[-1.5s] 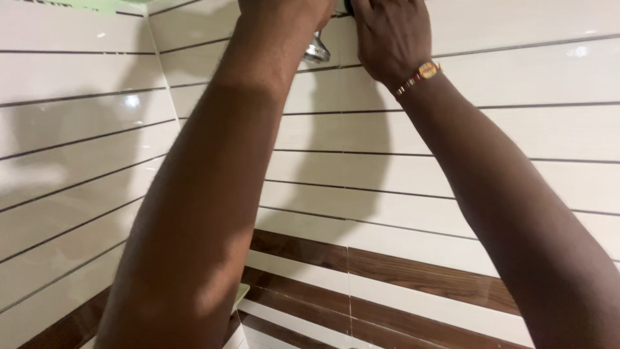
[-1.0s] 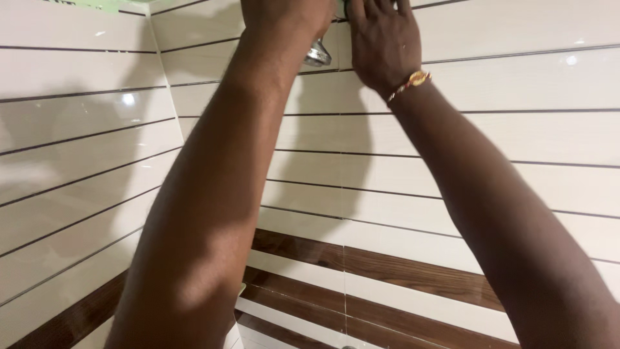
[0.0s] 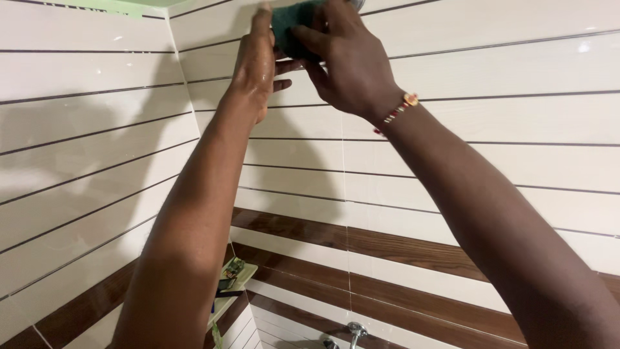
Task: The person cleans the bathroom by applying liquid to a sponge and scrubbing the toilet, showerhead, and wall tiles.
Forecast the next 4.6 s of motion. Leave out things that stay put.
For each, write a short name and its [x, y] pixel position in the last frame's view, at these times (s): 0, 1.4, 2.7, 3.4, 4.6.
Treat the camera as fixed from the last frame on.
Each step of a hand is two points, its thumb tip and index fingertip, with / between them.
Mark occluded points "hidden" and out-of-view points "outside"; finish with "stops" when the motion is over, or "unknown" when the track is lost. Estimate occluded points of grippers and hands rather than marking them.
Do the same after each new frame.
green scouring pad: [294, 29] [315, 11] [311, 23] [302, 26] [303, 4]
left hand: [266, 7]/[297, 40] [299, 14]/[301, 30] [273, 9]/[288, 33] [265, 21]/[290, 35] [310, 35]/[280, 26]
right hand: [304, 58]/[298, 33] [311, 40]/[334, 25] [305, 56]/[315, 33] [302, 58]/[306, 25] outside/[307, 2]

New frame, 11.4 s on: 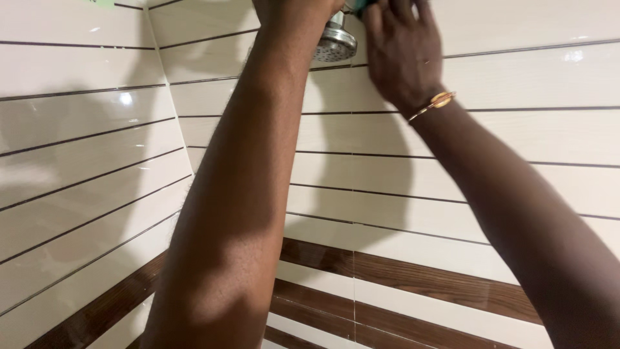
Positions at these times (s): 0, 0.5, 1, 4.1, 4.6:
green scouring pad: [360, 6] [354, 2] [371, 5] [383, 28] [360, 51]
right hand: [379, 32]/[377, 18] [309, 43]/[318, 25] [350, 51]/[352, 25] [372, 58]/[371, 31] [370, 65]/[367, 58]

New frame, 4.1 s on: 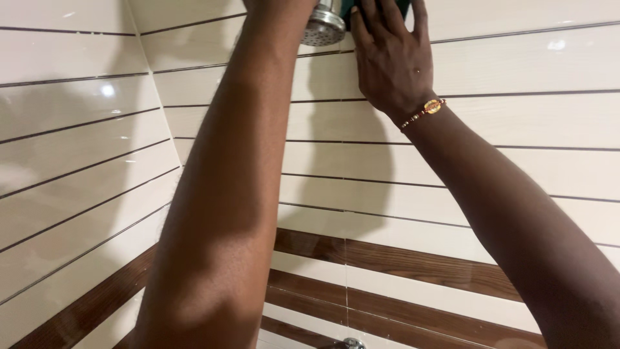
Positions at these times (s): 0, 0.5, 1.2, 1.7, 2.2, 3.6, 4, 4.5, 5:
green scouring pad: [376, 10] [353, 34] [343, 49] [343, 47] [299, 40] [323, 48] [328, 57] [357, 56] [356, 40]
right hand: [364, 42]/[363, 13] [362, 49]/[360, 42] [340, 46]/[349, 24] [336, 33]/[342, 21] [304, 29]/[314, 19] [328, 27]/[337, 30] [333, 42]/[333, 41] [362, 45]/[367, 37] [358, 26]/[366, 15]

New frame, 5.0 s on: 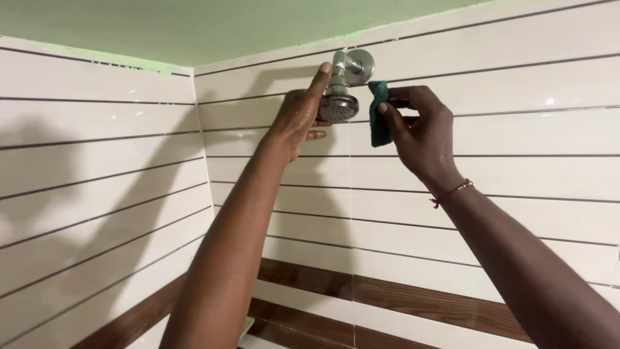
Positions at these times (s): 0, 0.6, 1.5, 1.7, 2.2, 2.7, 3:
green scouring pad: [379, 113] [331, 107] [336, 110] [352, 121] [352, 121] [355, 117] [342, 95]
left hand: [331, 72]/[333, 102] [332, 79]/[350, 96] [340, 84]/[349, 98] [336, 81]/[348, 93] [340, 82]/[349, 94] [338, 79]/[344, 93] [350, 49]/[351, 61]
right hand: [380, 105]/[386, 98] [337, 108]/[335, 96] [343, 108]/[341, 98] [349, 112]/[353, 103] [349, 111]/[353, 103] [355, 116]/[354, 102] [345, 94]/[344, 88]

